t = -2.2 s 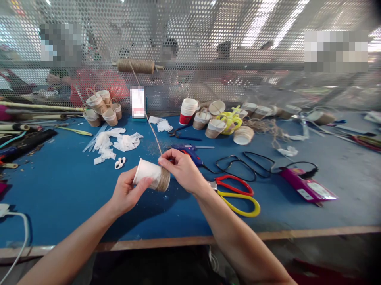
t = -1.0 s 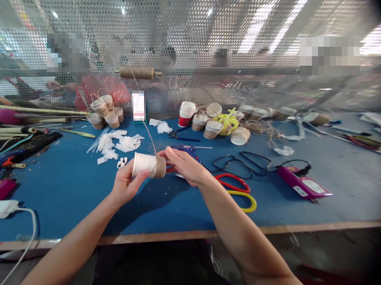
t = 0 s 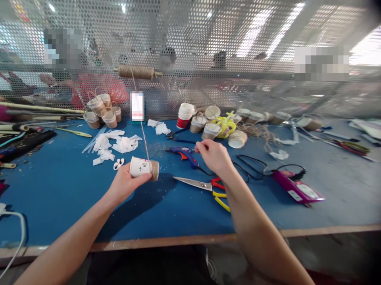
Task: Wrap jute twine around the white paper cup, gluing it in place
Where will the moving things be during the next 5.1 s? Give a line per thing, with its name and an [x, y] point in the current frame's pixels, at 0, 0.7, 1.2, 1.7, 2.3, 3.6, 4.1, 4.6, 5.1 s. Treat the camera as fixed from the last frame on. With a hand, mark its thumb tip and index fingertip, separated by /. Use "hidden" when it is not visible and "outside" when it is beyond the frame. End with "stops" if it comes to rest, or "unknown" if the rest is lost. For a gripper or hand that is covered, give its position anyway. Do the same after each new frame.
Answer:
blue hot glue gun: [186, 154] [195, 136] [182, 157] [182, 160] [180, 164] [181, 162] [181, 162] [181, 162] [179, 167]
right hand: [192, 147]/[195, 154] [186, 145]/[188, 150] [172, 166]/[179, 172] [173, 170]/[176, 172] [174, 174]/[173, 176] [176, 171]/[174, 176] [178, 171]/[172, 174] [177, 173]/[173, 176] [175, 174]/[175, 180]

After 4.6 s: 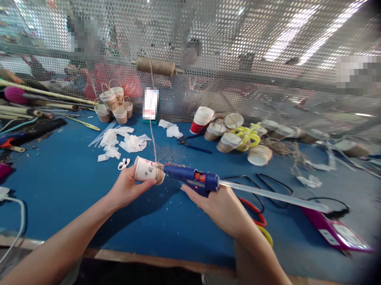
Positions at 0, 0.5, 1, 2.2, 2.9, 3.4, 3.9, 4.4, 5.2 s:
white paper cup partly wrapped in twine: [149, 171] [148, 169] [149, 171] [148, 170] [151, 173] [151, 173] [153, 176] [154, 180] [157, 187]
blue hot glue gun: [195, 177] [192, 183] [195, 178] [195, 180] [196, 164] [202, 155] [206, 169] stops
strand of jute twine: [152, 133] [152, 133] [152, 133] [152, 133] [152, 133] [152, 133] [152, 133] [177, 144] [172, 141]
left hand: [155, 180]/[155, 174] [154, 178]/[153, 171] [155, 181]/[155, 176] [153, 179]/[152, 173] [155, 185]/[157, 182] [154, 184]/[155, 177] [156, 187]/[157, 180] [159, 193]/[160, 180] [159, 201]/[159, 192]
right hand: [188, 187]/[181, 188] [185, 188]/[183, 194] [187, 187]/[186, 191] [185, 189]/[185, 194] [186, 175]/[194, 183] [197, 157]/[200, 166] [170, 156]/[167, 161] [172, 177]/[171, 181] [167, 165]/[167, 169]

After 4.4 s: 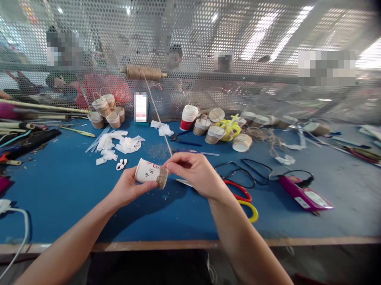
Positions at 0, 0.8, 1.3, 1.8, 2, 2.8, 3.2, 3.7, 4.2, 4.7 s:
white paper cup partly wrapped in twine: [151, 173] [154, 179] [154, 178] [153, 177] [153, 177] [154, 175] [150, 170] [147, 172] [146, 172] [154, 183]
strand of jute twine: [165, 135] [162, 136] [159, 136] [158, 137] [158, 137] [153, 138] [151, 137] [148, 136] [149, 137] [149, 140]
left hand: [157, 184]/[157, 174] [158, 191]/[157, 183] [157, 192]/[156, 184] [157, 188]/[154, 181] [157, 187]/[154, 180] [154, 185]/[157, 180] [154, 179]/[155, 172] [153, 174]/[151, 173] [150, 172]/[150, 176] [155, 186]/[156, 188]
right hand: [165, 165]/[165, 170] [161, 158]/[162, 162] [158, 161]/[159, 167] [157, 161]/[158, 167] [157, 160]/[159, 167] [165, 157]/[160, 163] [159, 170]/[158, 160] [146, 129]/[150, 139] [155, 154]/[148, 154] [159, 165]/[154, 164]

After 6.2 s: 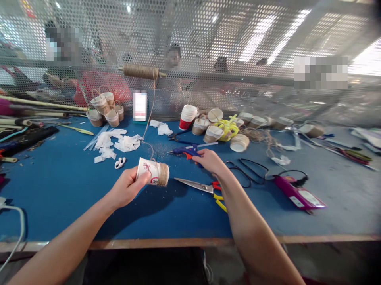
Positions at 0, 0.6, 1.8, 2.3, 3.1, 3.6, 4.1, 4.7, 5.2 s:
white paper cup partly wrapped in twine: [153, 173] [150, 169] [148, 166] [147, 165] [147, 165] [148, 166] [149, 166] [148, 166] [151, 169]
blue hot glue gun: [188, 151] [195, 152] [191, 167] [191, 170] [193, 169] [193, 168] [194, 170] [196, 173] [194, 164]
left hand: [149, 173]/[152, 179] [152, 176]/[152, 176] [150, 173]/[158, 169] [148, 172]/[153, 173] [148, 173]/[154, 173] [148, 174]/[152, 175] [148, 174]/[149, 178] [148, 174]/[151, 176] [150, 178]/[154, 180]
right hand: [193, 158]/[193, 161] [183, 165]/[185, 167] [182, 175]/[188, 182] [183, 178]/[191, 187] [185, 177]/[189, 185] [184, 177]/[188, 185] [185, 180]/[191, 188] [188, 180]/[193, 188] [185, 173]/[193, 182]

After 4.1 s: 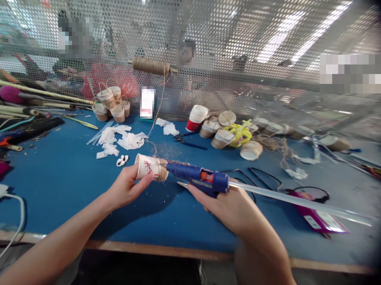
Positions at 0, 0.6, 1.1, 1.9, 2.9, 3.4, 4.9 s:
white paper cup partly wrapped in twine: [152, 168] [151, 168] [153, 171] [153, 173] [156, 176] [160, 184] [159, 185]
blue hot glue gun: [200, 177] [202, 181] [201, 170] [207, 175] [201, 158] [208, 165] [208, 165]
strand of jute twine: [149, 134] [149, 134] [149, 134] [149, 134] [149, 134] [152, 138] [159, 139]
left hand: [150, 176]/[150, 180] [150, 176]/[153, 179] [152, 180]/[156, 183] [152, 182]/[159, 185] [152, 186]/[154, 191] [155, 193]/[155, 200] [157, 191]/[154, 195]
right hand: [190, 187]/[195, 196] [193, 188]/[197, 197] [191, 180]/[198, 190] [198, 191]/[204, 202] [196, 155]/[202, 168] [166, 161]/[163, 168] [168, 162]/[169, 169]

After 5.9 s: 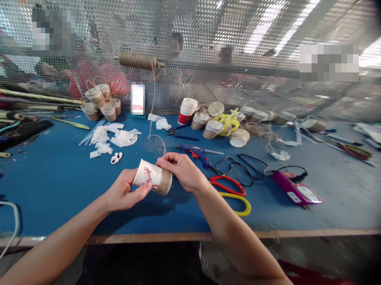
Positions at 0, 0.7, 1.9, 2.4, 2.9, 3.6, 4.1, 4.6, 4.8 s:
white paper cup partly wrapped in twine: [153, 177] [149, 163] [151, 157] [152, 156] [151, 161] [146, 160] [150, 168] stops
strand of jute twine: [150, 135] [142, 131] stops
left hand: [149, 184]/[150, 192] [147, 172]/[149, 166] [136, 155]/[129, 158] [137, 156]/[135, 160] [135, 153]/[132, 156] [148, 170]/[150, 159] [150, 172]/[152, 171] [147, 165]/[152, 166] [148, 168]/[152, 165]
right hand: [156, 160]/[160, 167] [162, 158]/[160, 160] [161, 168]/[162, 150] [163, 167]/[163, 149] [162, 170]/[160, 152] [158, 168]/[159, 145] [166, 144]/[160, 147] [195, 156]/[207, 160] [196, 153]/[201, 155]

